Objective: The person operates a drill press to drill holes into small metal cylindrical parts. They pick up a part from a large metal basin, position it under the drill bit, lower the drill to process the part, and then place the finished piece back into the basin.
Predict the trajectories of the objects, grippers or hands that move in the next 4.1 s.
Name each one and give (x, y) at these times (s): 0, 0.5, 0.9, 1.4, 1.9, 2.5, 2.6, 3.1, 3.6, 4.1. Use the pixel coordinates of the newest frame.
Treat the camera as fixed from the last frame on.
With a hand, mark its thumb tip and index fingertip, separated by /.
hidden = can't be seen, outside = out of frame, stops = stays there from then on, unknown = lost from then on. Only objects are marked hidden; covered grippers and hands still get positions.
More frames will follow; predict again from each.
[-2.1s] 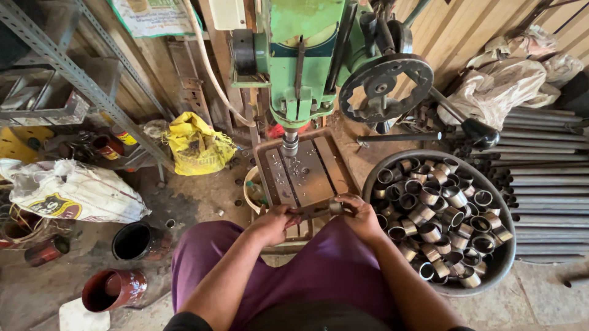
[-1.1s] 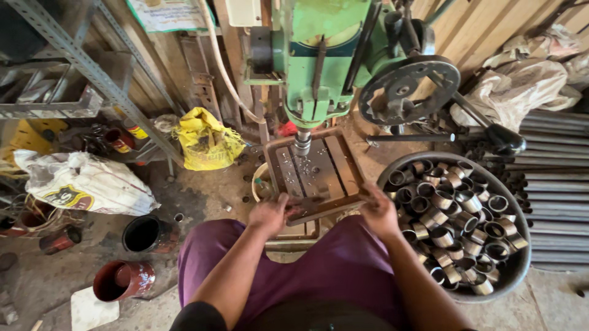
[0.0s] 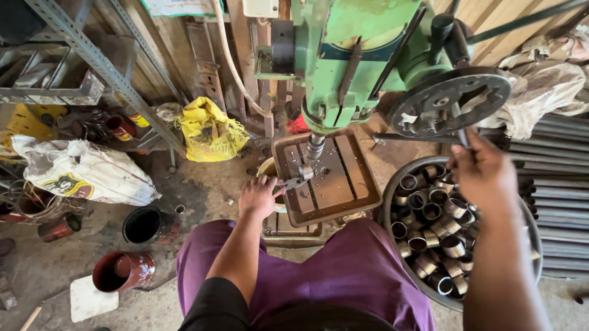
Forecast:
drill press feed lever with black knob: (464, 138) (469, 134) (455, 137) (452, 138) (451, 137) (450, 138) (445, 137) (467, 3) (526, 91) (461, 134)
right hand: (454, 148)/(463, 125) (464, 148)/(467, 132) (450, 145)/(453, 134) (445, 144)/(451, 133) (444, 142)/(449, 133) (442, 141)/(437, 139) (438, 138)/(432, 147) (553, 9)/outside (554, 48)/(514, 28) (452, 143)/(467, 124)

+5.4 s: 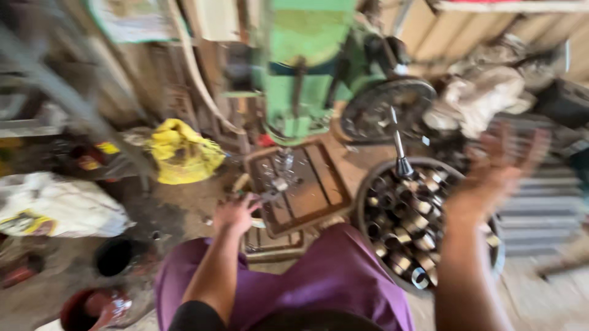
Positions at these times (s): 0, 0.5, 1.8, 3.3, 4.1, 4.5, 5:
metal pliers: (265, 197) (234, 197) (320, 237) (272, 200) stops
drill press feed lever with black knob: (400, 152) (400, 152) (400, 152) (453, 125) (428, 148) (414, 147) (411, 147)
short steel sleeve: (279, 185) (248, 174) hidden hidden hidden hidden hidden
short steel sleeve: hidden hidden (345, 226) (287, 187) stops
left hand: (256, 204)/(252, 198) (228, 216)/(227, 204) (293, 260)/(308, 248) (268, 207)/(259, 200) stops
right hand: (519, 167)/(543, 139) (397, 219)/(399, 204) (356, 219)/(346, 215) (458, 129)/(460, 113) (422, 159)/(418, 143) (408, 155)/(404, 151) (403, 153)/(404, 153)

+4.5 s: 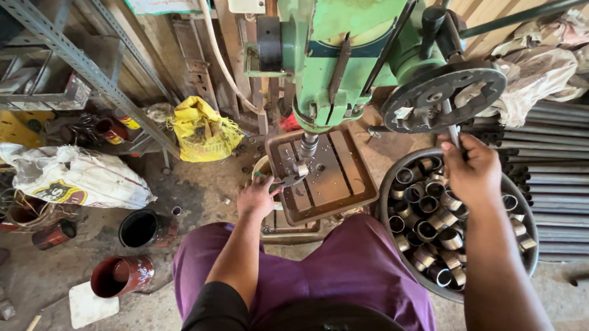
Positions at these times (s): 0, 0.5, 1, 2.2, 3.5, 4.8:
drill press feed lever with black knob: (454, 136) (450, 135) (447, 134) (441, 141) (462, 132) (512, 124)
right hand: (446, 145)/(441, 140) (440, 141)/(440, 142) (438, 141)/(437, 139) (466, 108)/(437, 108) (448, 148)/(445, 117) (563, 168)/(526, 120)

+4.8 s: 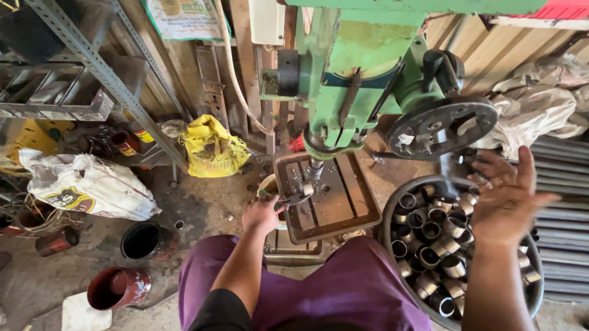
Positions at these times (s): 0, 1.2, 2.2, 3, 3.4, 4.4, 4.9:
metal pliers: (291, 200) (226, 215) (325, 229) (323, 228) (297, 206) (289, 196) (290, 197)
drill press feed lever with black knob: (446, 170) (446, 170) (446, 170) (446, 170) (446, 170) (488, 148) (458, 157)
short steel sleeve: (306, 189) hidden (170, 262) stops
short steel sleeve: hidden hidden (369, 216) (347, 220) (311, 195) (306, 186) (306, 187)
left hand: (283, 208)/(279, 198) (236, 214)/(217, 211) (300, 244)/(318, 228) (304, 241)/(315, 234) (288, 211)/(281, 201) (285, 202)/(278, 194) (285, 203)/(277, 196)
right hand: (554, 195)/(519, 149) (421, 219)/(424, 207) (375, 220)/(371, 214) (355, 221)/(349, 215) (454, 183)/(443, 185) (486, 153)/(478, 143) (450, 165)/(449, 157)

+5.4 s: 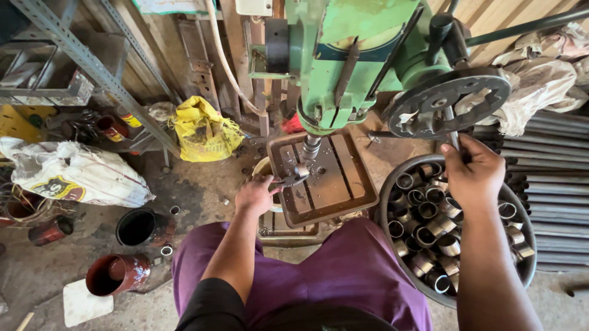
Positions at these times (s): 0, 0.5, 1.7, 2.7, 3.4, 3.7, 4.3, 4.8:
drill press feed lever with black knob: (455, 140) (447, 139) (461, 154) (500, 64) (464, 141) (458, 139) (483, 154) (497, 145)
left hand: (280, 189)/(271, 180) (280, 188)/(270, 182) (275, 191)/(273, 178) (269, 194)/(269, 182) (270, 195)/(269, 181) (272, 193)/(270, 182) stops
right hand: (446, 147)/(450, 136) (441, 144)/(446, 135) (461, 131)/(445, 145) (509, 40)/(483, 24) (454, 149)/(461, 133) (450, 145)/(464, 131) (566, 159)/(489, 143) (504, 167)/(532, 144)

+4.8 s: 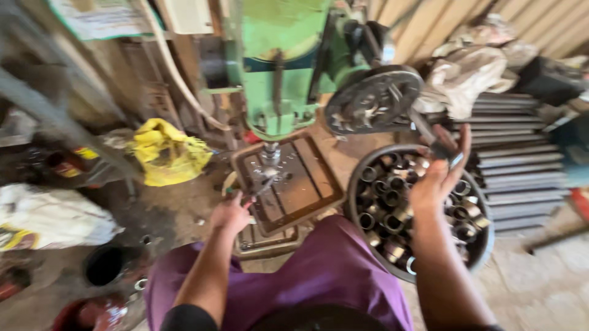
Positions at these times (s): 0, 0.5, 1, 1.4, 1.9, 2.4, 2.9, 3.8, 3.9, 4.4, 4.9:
metal pliers: (258, 191) (251, 199) (234, 202) (186, 223) (190, 213) (291, 221) (295, 219) (253, 203) stops
drill press feed lever with black knob: (429, 136) (436, 126) (436, 126) (436, 126) (436, 126) (436, 126) (436, 126) (436, 126) (437, 125) (420, 130) (397, 138)
short steel sleeve: (271, 174) (263, 182) (246, 184) (185, 208) hidden hidden hidden hidden hidden hidden hidden
short steel sleeve: hidden (422, 186) (412, 187) (360, 189) (348, 193) (323, 202) (324, 207) (266, 186) stops
left hand: (246, 211)/(240, 191) (239, 221)/(234, 198) (227, 228)/(234, 214) (195, 230)/(186, 228) (191, 231)/(191, 223) (264, 245)/(285, 230) (272, 234)/(287, 224) (244, 212)/(239, 194) (246, 208)/(239, 195) stops
right hand: (437, 155)/(459, 131) (413, 185)/(421, 176) (406, 187)/(411, 185) (366, 188)/(368, 184) (355, 194)/(354, 181) (329, 202)/(325, 191) (329, 196)/(327, 205) (440, 136)/(422, 133) (480, 123)/(456, 111) (423, 143)/(421, 119) (389, 145)/(385, 137)

